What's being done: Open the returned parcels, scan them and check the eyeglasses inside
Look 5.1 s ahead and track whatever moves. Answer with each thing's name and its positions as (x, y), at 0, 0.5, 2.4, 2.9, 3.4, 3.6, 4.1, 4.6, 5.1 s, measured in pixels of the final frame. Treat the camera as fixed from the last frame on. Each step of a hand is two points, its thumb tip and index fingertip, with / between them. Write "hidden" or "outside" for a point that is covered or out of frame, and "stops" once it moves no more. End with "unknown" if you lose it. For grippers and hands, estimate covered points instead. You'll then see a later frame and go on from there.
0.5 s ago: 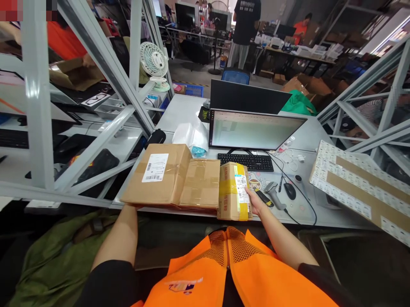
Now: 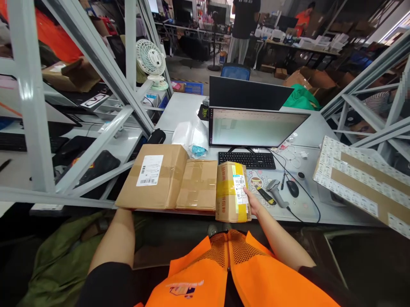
small cardboard parcel with yellow tape: (233, 192) (260, 196) (257, 203) (258, 201) (258, 201) (256, 202) (249, 203) (249, 186) (257, 185)
gray handheld barcode scanner: (276, 192) (276, 192) (280, 191) (277, 188) (285, 191) stops
yellow and black utility knife: (265, 195) (265, 195) (265, 195) (265, 195) (265, 195) (265, 195) (265, 195) (262, 187) (283, 186)
right hand: (242, 188)/(235, 189) (272, 195)/(267, 192) (285, 200)/(285, 200) (279, 195)/(279, 189) (278, 175)/(277, 169) (266, 170)/(266, 166) (262, 170)/(262, 163) (259, 190)/(259, 182) (281, 179)/(278, 178)

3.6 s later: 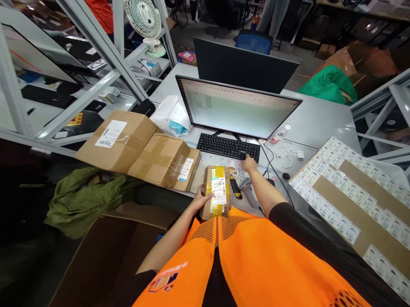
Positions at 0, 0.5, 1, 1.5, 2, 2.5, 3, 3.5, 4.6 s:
small cardboard parcel with yellow tape: (216, 191) (207, 190) (209, 173) (219, 174) (219, 199) (225, 199) (222, 181) (224, 191) (220, 188)
yellow and black utility knife: (234, 187) (234, 187) (234, 179) (253, 183) (256, 207) (251, 209) (255, 218) (251, 211) (251, 195)
left hand: (214, 192)/(204, 184) (208, 194)/(193, 180) (212, 188)/(199, 170) (216, 187)/(218, 169) (212, 214)/(217, 196) (210, 212)/(217, 188) (220, 200)/(210, 180) (213, 194)/(221, 173) (210, 192)/(212, 181)
right hand: (243, 162)/(246, 159) (239, 161)/(243, 155) (227, 180)/(232, 173) (253, 175)/(250, 174) (248, 194)/(249, 197) (244, 203)/(246, 207) (249, 204)/(251, 209) (247, 200)/(249, 206) (246, 196)/(248, 199)

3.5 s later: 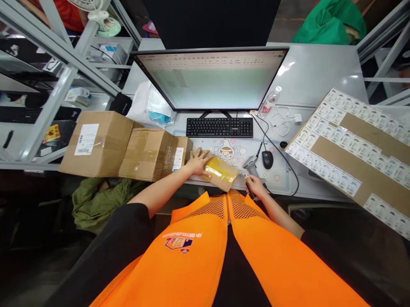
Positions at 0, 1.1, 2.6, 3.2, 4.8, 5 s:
small cardboard parcel with yellow tape: (220, 172) (215, 170) (216, 171) (214, 173) (208, 171) (209, 175)
yellow and black utility knife: (249, 186) (249, 170) (246, 161) hidden (236, 153) (236, 153)
left hand: (210, 177)/(214, 156) (205, 176)/(206, 165) (201, 169)/(208, 159) (201, 169)/(202, 167) (209, 179)/(214, 177) (206, 181)/(205, 179)
right hand: (244, 176)/(247, 181) (242, 173)/(244, 176) (237, 163)/(240, 161) (218, 156)/(217, 153) unknown

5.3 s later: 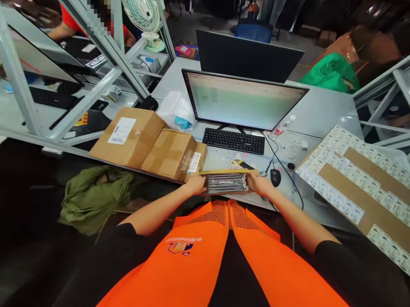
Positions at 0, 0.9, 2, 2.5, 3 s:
small cardboard parcel with yellow tape: (225, 182) (229, 180) (250, 193) hidden hidden
clear air-cushion packaging: (226, 182) (229, 181) (210, 139) (226, 156) (242, 174)
black zippered eyeglass case: hidden hidden (205, 145) (222, 161) (239, 177)
left hand: (206, 188)/(206, 179) (215, 187)/(215, 178) (195, 162)/(190, 152) unknown
right hand: (249, 185)/(249, 174) (246, 174)/(246, 171) (296, 209)/(295, 205) unknown

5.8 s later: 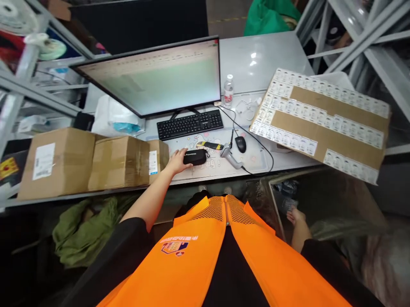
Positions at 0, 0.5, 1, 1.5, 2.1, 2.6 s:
black zippered eyeglass case: (195, 157) (193, 156) (183, 162) (181, 157) (167, 147) (171, 151)
left hand: (191, 163)/(187, 149) (190, 166)/(187, 154) (181, 174)/(179, 154) (181, 162)/(182, 152) (159, 138)/(177, 139) (168, 149)/(174, 150)
right hand: (290, 194)/(290, 201) (229, 156)/(230, 156) (192, 152)/(186, 148) (182, 137)/(180, 139) (177, 163)/(171, 164) (177, 165)/(174, 163)

